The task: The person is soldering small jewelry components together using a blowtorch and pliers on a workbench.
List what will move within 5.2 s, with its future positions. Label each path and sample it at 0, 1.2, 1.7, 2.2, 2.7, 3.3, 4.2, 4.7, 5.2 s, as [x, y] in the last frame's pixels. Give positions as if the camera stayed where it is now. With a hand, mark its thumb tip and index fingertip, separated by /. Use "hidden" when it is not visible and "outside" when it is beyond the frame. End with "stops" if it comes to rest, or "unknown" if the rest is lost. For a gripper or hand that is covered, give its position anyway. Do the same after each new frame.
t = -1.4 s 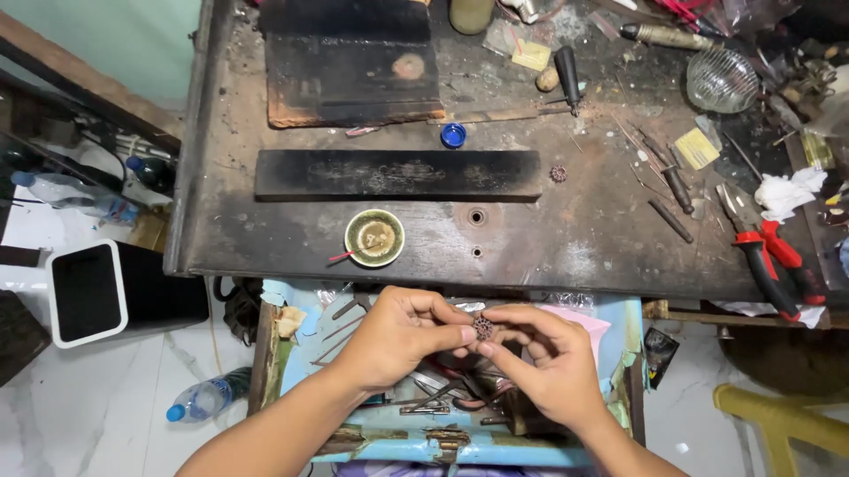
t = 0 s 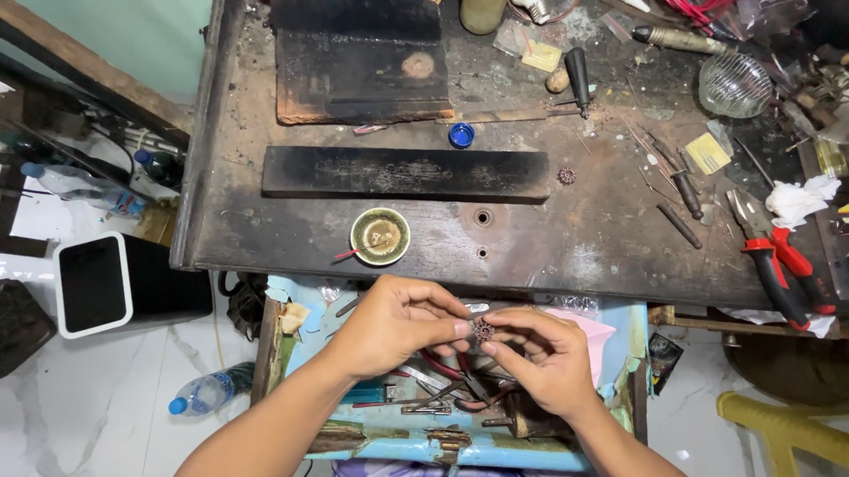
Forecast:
small flower-shaped metal jewelry piece: [482, 329] [481, 346] [480, 346] [478, 334] [483, 333] [488, 321] [501, 305] [502, 300] [501, 295]
small green-rimmed ceramic bowl: [379, 236] [379, 236] [379, 236] [379, 236] [379, 236] [377, 239] [441, 254] stops
thin red-handled applicator: [356, 250] [356, 250] [356, 250] [356, 250] [356, 250] [356, 250] [356, 250] [419, 260] [426, 256]
left hand: [470, 330]/[471, 322] [476, 347]/[474, 345] [475, 346]/[473, 344] [474, 337]/[472, 334] [474, 341]/[475, 324] [414, 277]/[363, 211] [433, 275]/[407, 234] [403, 268]/[407, 265] [412, 262]/[411, 269]
right hand: [486, 348]/[488, 322] [487, 360]/[487, 338] [488, 360]/[487, 339] [490, 351]/[488, 324] [486, 345]/[488, 317] [492, 338]/[494, 310] [501, 324]/[507, 295] [502, 319]/[510, 291] [501, 313]/[510, 287]

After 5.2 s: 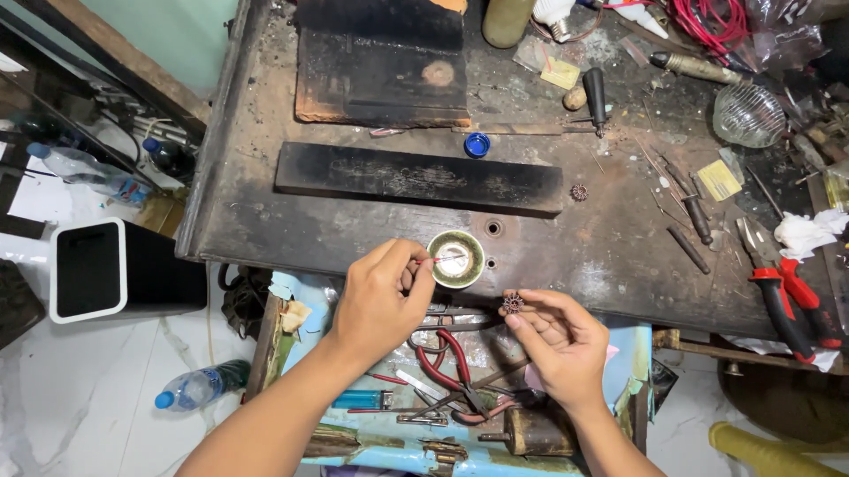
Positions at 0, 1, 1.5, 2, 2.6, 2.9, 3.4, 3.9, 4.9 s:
thin red-handled applicator: [439, 260] [440, 260] [443, 262] [480, 297] stops
left hand: [427, 263]/[426, 271] [431, 266]/[432, 268] [428, 267]/[431, 270] [460, 301]/[462, 301] stops

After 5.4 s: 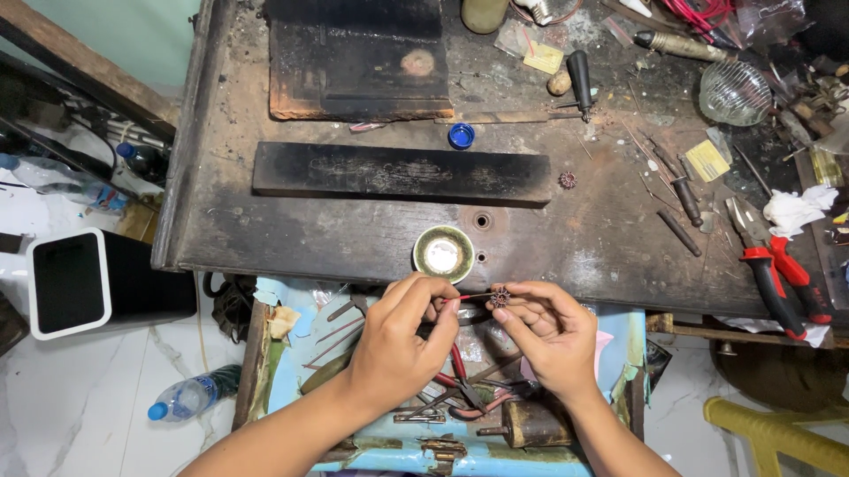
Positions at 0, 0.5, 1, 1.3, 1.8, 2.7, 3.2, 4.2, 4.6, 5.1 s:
thin red-handled applicator: [468, 295] [468, 296] [467, 296] [437, 274] [434, 262] [434, 266] [450, 283] [467, 295] [469, 301] [470, 304]
left hand: [452, 303]/[454, 302] [452, 304]/[453, 301] [449, 301]/[451, 300] [421, 278]/[422, 280] [418, 269]/[420, 272] [420, 272]/[422, 278] [429, 283]/[433, 291] [448, 298]/[449, 300] [454, 304]/[452, 307] [454, 306]/[453, 309]

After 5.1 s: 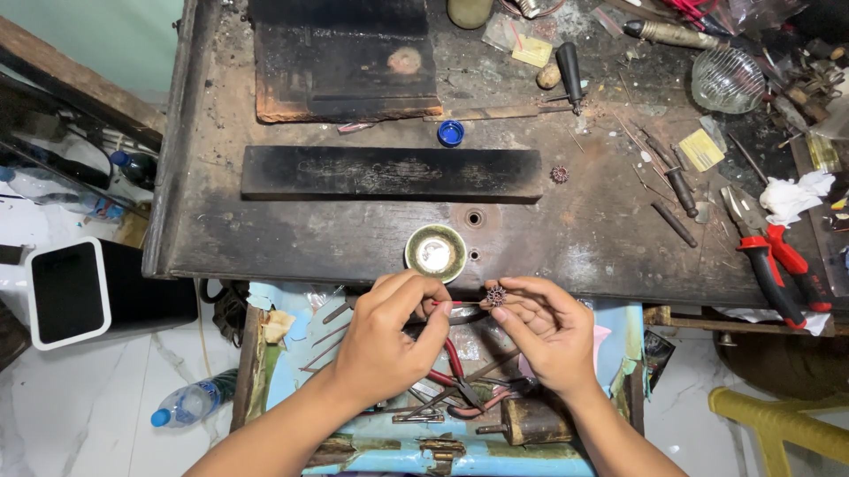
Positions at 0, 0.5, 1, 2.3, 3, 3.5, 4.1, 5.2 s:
thin red-handled applicator: [460, 303] [461, 304] [461, 304] [460, 300] [421, 261] [423, 263] [425, 263] [462, 299]
left hand: [444, 306]/[443, 309] [447, 307]/[446, 310] [446, 306]/[445, 311] [442, 304]/[441, 307] [407, 269]/[410, 269] [411, 270]/[414, 271] [413, 269]/[416, 270] [443, 304]/[444, 309]

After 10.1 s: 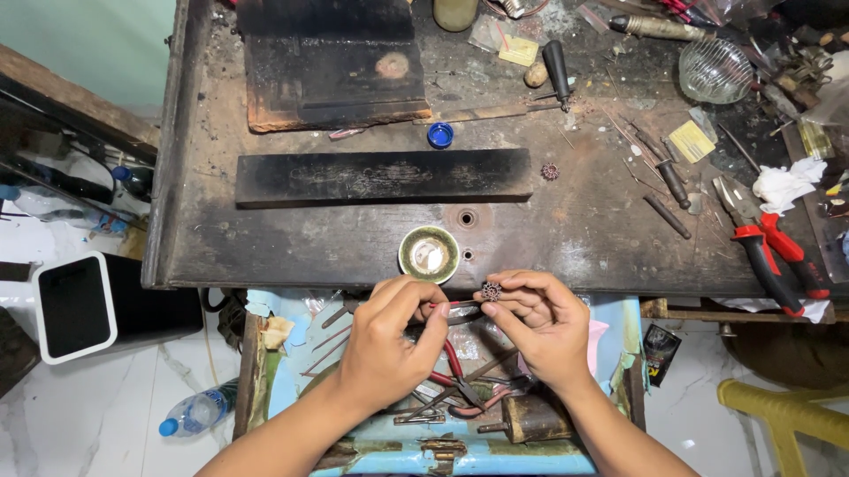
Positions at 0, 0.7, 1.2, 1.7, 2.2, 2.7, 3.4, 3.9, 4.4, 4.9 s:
thin red-handled applicator: [456, 302] [427, 279] [417, 263] [419, 268] [419, 268] [422, 271] [457, 304] stops
left hand: [442, 307]/[441, 310] [412, 281]/[418, 285] [404, 271]/[406, 274] [404, 274]/[406, 278] [406, 274]/[408, 278] [408, 276]/[411, 281] [443, 308]/[441, 314] stops
right hand: [487, 313]/[505, 291] [485, 312]/[495, 284] [493, 301]/[503, 275] [494, 302]/[502, 272] [490, 302]/[501, 273] [492, 302]/[501, 274] [489, 310]/[504, 287] stops

